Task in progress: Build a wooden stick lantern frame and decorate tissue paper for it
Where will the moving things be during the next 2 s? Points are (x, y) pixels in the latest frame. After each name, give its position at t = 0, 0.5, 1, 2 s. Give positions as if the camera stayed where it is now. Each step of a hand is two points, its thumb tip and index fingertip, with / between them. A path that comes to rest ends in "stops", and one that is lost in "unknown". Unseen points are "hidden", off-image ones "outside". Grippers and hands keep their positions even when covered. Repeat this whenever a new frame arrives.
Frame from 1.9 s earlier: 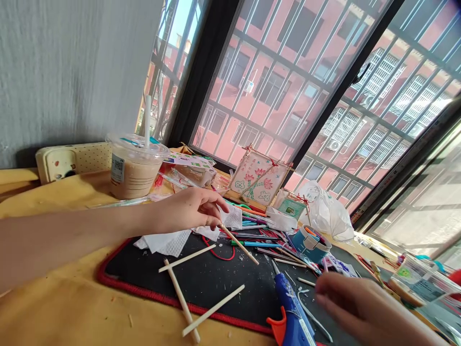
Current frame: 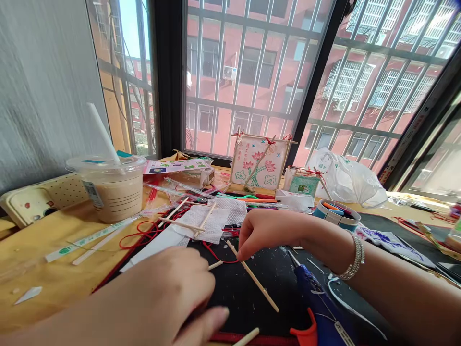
single wooden stick: (253, 277) (248, 281) (243, 287) (242, 286)
square wooden stick frame: hidden (203, 305) (214, 296) (214, 296)
right hand: (238, 262)/(244, 259) (234, 265)/(239, 263) (230, 266)/(235, 266) (229, 264)/(234, 268)

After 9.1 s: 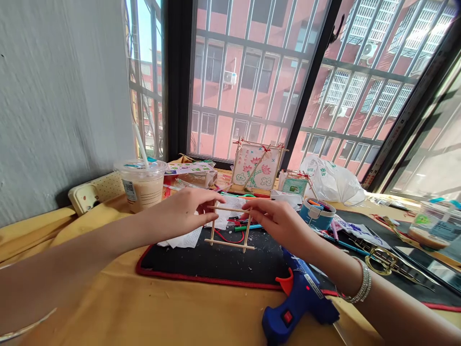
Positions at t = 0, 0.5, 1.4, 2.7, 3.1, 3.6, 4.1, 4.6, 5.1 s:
single wooden stick: (247, 232) (247, 232) (249, 227) (249, 228) (249, 228) (249, 228) (249, 228) (257, 223) (257, 223)
square wooden stick frame: (230, 227) (230, 227) (231, 226) (233, 227) (231, 223) (233, 223) (232, 224) (241, 221) (241, 222)
left hand: (219, 213)/(226, 205) (220, 210)/(224, 207) (219, 209)/(222, 210) (231, 225)/(238, 208) (247, 246)/(237, 247) (248, 245)/(236, 251) (251, 245)/(238, 250) (228, 228)/(212, 231) (230, 239)/(222, 243)
right hand: (250, 212)/(240, 211) (249, 217)/(242, 197) (270, 199)/(264, 190) (251, 209)/(243, 211) (251, 213)/(243, 213) (250, 223)/(243, 212) (248, 226)/(246, 223) (258, 219)/(252, 204) (258, 225)/(256, 215)

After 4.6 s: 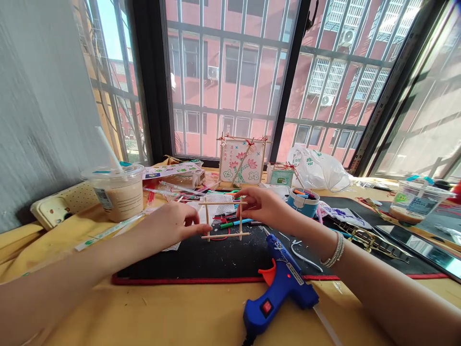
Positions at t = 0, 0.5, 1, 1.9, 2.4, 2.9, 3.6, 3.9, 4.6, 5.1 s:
single wooden stick: (241, 219) (240, 219) (241, 219) (240, 221) (245, 210) (247, 209) (243, 224) (244, 223) (240, 220) (242, 228)
square wooden stick frame: (224, 219) (224, 219) (224, 220) (224, 224) (228, 209) (230, 204) (228, 232) (230, 233) (225, 234) (227, 240)
partial wooden stick frame: (184, 202) (184, 202) (184, 202) (184, 202) (184, 202) (184, 202) (206, 212) (203, 209) (206, 219) (211, 218)
left hand: (210, 227)/(196, 232) (213, 238)/(207, 243) (211, 240)/(206, 245) (214, 210)/(205, 221) (192, 197)/(190, 199) (186, 198)/(185, 196) (205, 213)/(196, 210) (200, 217)/(201, 205) (198, 234)/(202, 237) (200, 230)/(202, 238)
right hand: (240, 215)/(235, 200) (241, 220)/(238, 211) (240, 209)/(238, 202) (239, 208)/(241, 205) (243, 195)/(245, 192) (247, 186)/(248, 187) (240, 206)/(240, 203) (242, 207)/(240, 204) (241, 209)/(239, 211) (238, 211)/(237, 211)

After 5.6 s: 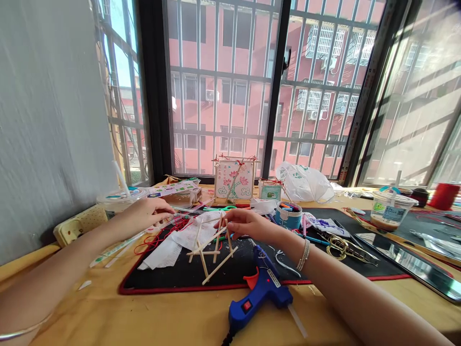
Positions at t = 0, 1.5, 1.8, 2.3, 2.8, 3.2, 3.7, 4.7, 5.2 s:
single wooden stick: (229, 240) (229, 236) (229, 239) (231, 239) (232, 238) (233, 239) (234, 239) (236, 236) (237, 232)
square wooden stick frame: (216, 250) (216, 246) (215, 247) (216, 246) (221, 250) (220, 248) (222, 250) (221, 237) (222, 231)
partial wooden stick frame: (205, 242) (194, 215) (200, 221) (197, 211) (204, 226) (207, 229) (207, 228) (201, 229) (197, 242)
left hand: (175, 216)/(176, 218) (193, 202)/(197, 203) (203, 207)/(206, 206) (196, 198)/(201, 195) (206, 211)/(209, 209) (207, 231)/(212, 212) (203, 220)/(207, 219) (200, 213)/(196, 219) (212, 213)/(208, 221)
right hand: (225, 225)/(224, 228) (228, 223)/(229, 224) (226, 224)/(227, 224) (229, 220)/(230, 221) (230, 224)/(231, 225) (233, 227)/(233, 231) (234, 228)/(232, 227) (233, 217)/(235, 222) (231, 215)/(236, 218)

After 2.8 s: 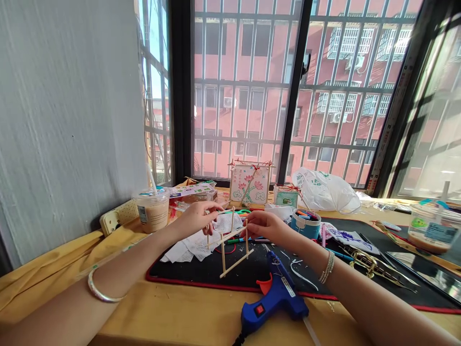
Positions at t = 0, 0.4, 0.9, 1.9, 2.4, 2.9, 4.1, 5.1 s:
single wooden stick: (246, 240) (247, 241) (248, 241) (250, 239) (251, 234) (251, 235) (254, 205) (254, 204)
square wooden stick frame: (235, 250) (234, 249) (236, 251) (236, 238) (237, 233) (237, 232) (239, 204) (239, 204)
partial wooden stick frame: (220, 226) (223, 228) (223, 228) (217, 228) (213, 240) stops
left hand: (222, 212)/(225, 210) (222, 230)/(228, 213) (220, 220)/(222, 220) (216, 213)/(213, 219) (228, 214)/(223, 221) (229, 217)/(225, 227) stops

